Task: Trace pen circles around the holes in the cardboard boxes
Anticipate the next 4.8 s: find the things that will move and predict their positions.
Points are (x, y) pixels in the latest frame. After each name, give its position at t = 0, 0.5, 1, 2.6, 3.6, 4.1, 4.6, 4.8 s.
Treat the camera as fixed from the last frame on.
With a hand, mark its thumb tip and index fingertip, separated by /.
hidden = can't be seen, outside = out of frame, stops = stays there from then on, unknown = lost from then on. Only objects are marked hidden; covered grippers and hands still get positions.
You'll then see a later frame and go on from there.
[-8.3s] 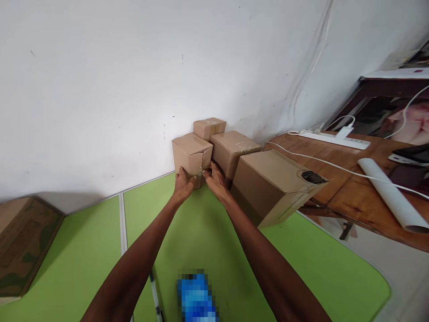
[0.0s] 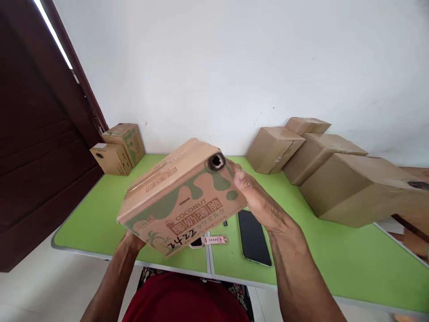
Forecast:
long coconut-print box marked 2422: (182, 199) (185, 194) (191, 188) (183, 201) hidden hidden hidden (203, 209)
black and clear pen: (225, 223) (225, 223) (225, 223) (225, 223) (225, 223) (227, 181) (249, 169) (256, 185)
right hand: (233, 170)/(210, 154) (198, 177)/(195, 151) (199, 169)/(194, 152) (188, 161)/(186, 156) (217, 179)/(217, 179) (225, 177)/(229, 180) (208, 174)/(207, 168) (213, 181)/(209, 173)

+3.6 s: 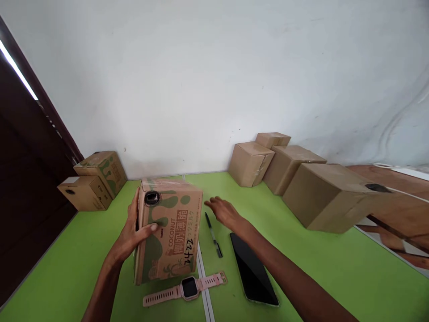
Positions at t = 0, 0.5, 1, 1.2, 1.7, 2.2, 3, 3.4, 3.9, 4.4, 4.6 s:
long coconut-print box marked 2422: hidden hidden hidden (189, 253) (194, 257) (195, 259) (194, 260) (181, 250) (150, 242) (159, 250) (166, 249)
black and clear pen: (213, 234) (212, 206) (195, 224) hidden hidden hidden hidden hidden (207, 238) (214, 249) (214, 249)
black smartphone: (253, 271) (253, 271) (253, 271) (253, 271) (253, 271) (253, 271) (253, 271) (253, 271) (253, 271) (253, 271) (237, 267)
right hand: (204, 202)/(205, 200) (212, 199)/(216, 202) (185, 215)/(183, 210) (193, 222)/(186, 215) (192, 226)/(182, 221) (195, 229)/(186, 223) (207, 212)/(204, 204) (234, 182)/(229, 171) (207, 228)/(204, 225) (237, 243)/(249, 240) (242, 269)/(270, 275)

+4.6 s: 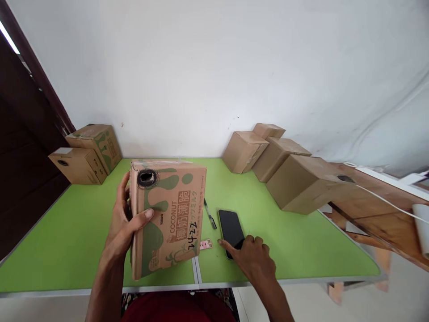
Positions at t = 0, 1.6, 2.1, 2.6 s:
long coconut-print box marked 2422: (168, 217) hidden (175, 210) (187, 211)
black smartphone: (231, 232) (179, 235) (226, 271) (264, 263)
right hand: (226, 239)/(247, 244) (208, 207)/(164, 223) (244, 227)/(188, 242) (246, 240)/(242, 241)

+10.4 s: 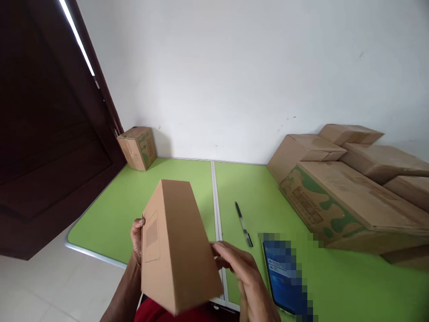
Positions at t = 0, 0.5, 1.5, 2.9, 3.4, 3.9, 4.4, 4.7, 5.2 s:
flat cardboard box with white label: (178, 246) (168, 262) (246, 221) (206, 196) (226, 206) (215, 214) (218, 203) (226, 209) (232, 200)
right hand: (193, 290)/(207, 241) (196, 276)/(196, 241) (276, 253)/(276, 225) (234, 194)/(210, 201) (266, 196)/(225, 206) unknown

